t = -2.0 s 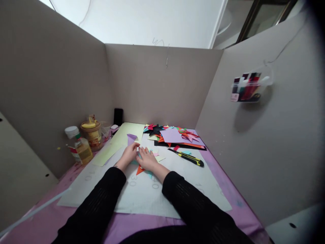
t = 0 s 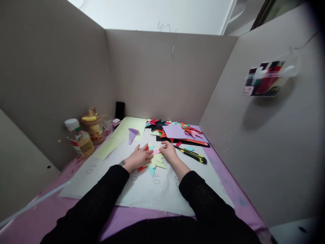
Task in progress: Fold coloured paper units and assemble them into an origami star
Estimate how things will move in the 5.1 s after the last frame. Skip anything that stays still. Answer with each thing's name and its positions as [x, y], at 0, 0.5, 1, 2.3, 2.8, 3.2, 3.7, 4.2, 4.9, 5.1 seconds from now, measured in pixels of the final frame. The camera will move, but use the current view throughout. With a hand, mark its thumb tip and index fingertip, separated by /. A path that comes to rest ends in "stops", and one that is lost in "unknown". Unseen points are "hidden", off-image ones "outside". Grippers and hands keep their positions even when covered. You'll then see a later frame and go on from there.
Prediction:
multicoloured origami star: [152, 159] [149, 160] [147, 160] [147, 161] [150, 160] [153, 159] [154, 160] [158, 140] [153, 137] [155, 138]
left hand: [150, 162]/[153, 161] [150, 160]/[149, 150] [149, 164]/[146, 149] [138, 148]/[138, 146] [146, 152]/[136, 138] [146, 149]/[137, 135] [148, 150]/[139, 133] [154, 152]/[154, 142] [147, 148]/[147, 142] [148, 148]/[150, 139]
right hand: [162, 149]/[161, 143] [150, 160]/[148, 150] [150, 161]/[146, 151] [153, 164]/[149, 158] [155, 161]/[159, 143] [162, 148]/[165, 143] [162, 152]/[160, 153] [165, 143]/[164, 142] [152, 162]/[142, 156] [157, 155]/[152, 146]

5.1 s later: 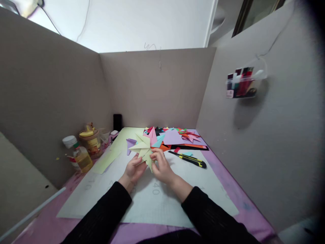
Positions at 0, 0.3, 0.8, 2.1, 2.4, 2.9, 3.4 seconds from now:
multicoloured origami star: [151, 147] [151, 149] [151, 153] [151, 156] [148, 153] [153, 158] [157, 157]
left hand: [144, 157]/[146, 148] [140, 157]/[145, 151] [147, 158]/[149, 154] [147, 158]/[149, 153] [146, 156]/[148, 153] [148, 161]/[150, 157] [146, 165]/[136, 153]
right hand: [154, 164]/[149, 155] [154, 162]/[148, 150] [153, 163]/[147, 155] [171, 145]/[169, 142] [151, 166]/[144, 156] [161, 159]/[158, 153] [165, 155]/[162, 154]

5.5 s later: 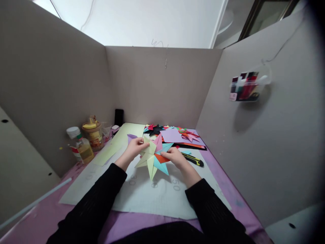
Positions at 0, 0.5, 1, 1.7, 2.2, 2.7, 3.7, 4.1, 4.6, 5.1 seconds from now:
multicoloured origami star: [155, 155] [154, 157] [155, 153] [155, 154] [152, 152] [152, 146] [154, 149] [152, 150] [152, 148] [151, 145]
left hand: [151, 144]/[147, 145] [151, 145]/[145, 145] [143, 139]/[139, 136] [145, 156]/[149, 154] [151, 153]/[153, 151] [143, 145]/[147, 150] [147, 148]/[135, 137] [150, 154]/[152, 150] [149, 153]/[152, 150] [150, 151]/[152, 148]

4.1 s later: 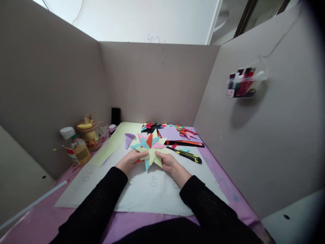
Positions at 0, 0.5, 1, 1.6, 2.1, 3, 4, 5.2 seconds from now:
left hand: [149, 153]/[150, 149] [148, 151]/[150, 149] [149, 150]/[150, 146] [151, 153]/[152, 153] [152, 153]/[156, 149] [152, 153]/[157, 147] [153, 154]/[158, 149] [152, 151]/[155, 147]
right hand: [155, 151]/[152, 150] [158, 150]/[156, 146] [164, 146]/[167, 140] [159, 154]/[155, 154] [160, 151]/[159, 148] [160, 151]/[158, 150] [160, 151]/[158, 152] [160, 147]/[166, 138]

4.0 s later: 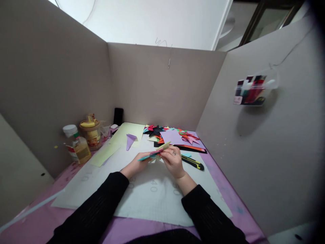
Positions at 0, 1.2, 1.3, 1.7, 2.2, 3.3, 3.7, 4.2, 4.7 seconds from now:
multicoloured origami star: [155, 152] [154, 149] [153, 146] [153, 148] [156, 155] [155, 151] [156, 152] stops
left hand: [154, 158]/[160, 153] [153, 155]/[156, 150] [150, 151]/[153, 146] [150, 153]/[154, 151] [150, 160]/[154, 155] [152, 157]/[157, 153] [153, 157]/[157, 157] [154, 158]/[159, 156] [155, 159]/[161, 156]
right hand: [162, 155]/[160, 155] [162, 151]/[169, 141] [163, 149]/[176, 138] [160, 152]/[159, 148] [163, 156]/[160, 151] [164, 153]/[161, 150] [162, 157]/[158, 157] [162, 156]/[158, 153] [162, 154]/[161, 154]

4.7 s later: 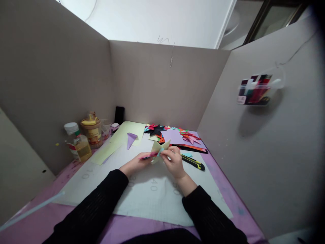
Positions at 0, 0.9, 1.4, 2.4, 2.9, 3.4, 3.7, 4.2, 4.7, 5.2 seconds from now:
multicoloured origami star: [157, 152] [156, 153] [156, 152] [158, 153] [158, 153] [158, 152] [155, 145] [155, 147] [156, 153] [155, 152]
left hand: [156, 158]/[161, 156] [153, 157]/[159, 155] [154, 158]/[160, 157] [156, 161]/[159, 162] [156, 161]/[160, 161] [156, 160]/[160, 161] [150, 151]/[155, 148] [147, 152]/[153, 149] [154, 159]/[156, 156] [151, 158]/[154, 158]
right hand: [162, 154]/[161, 154] [161, 157]/[158, 155] [161, 158]/[156, 154] [161, 157]/[158, 156] [161, 155]/[161, 156] [165, 152]/[162, 153] [165, 149]/[181, 136] [163, 151]/[160, 150] [162, 154]/[160, 148] [164, 151]/[164, 145]

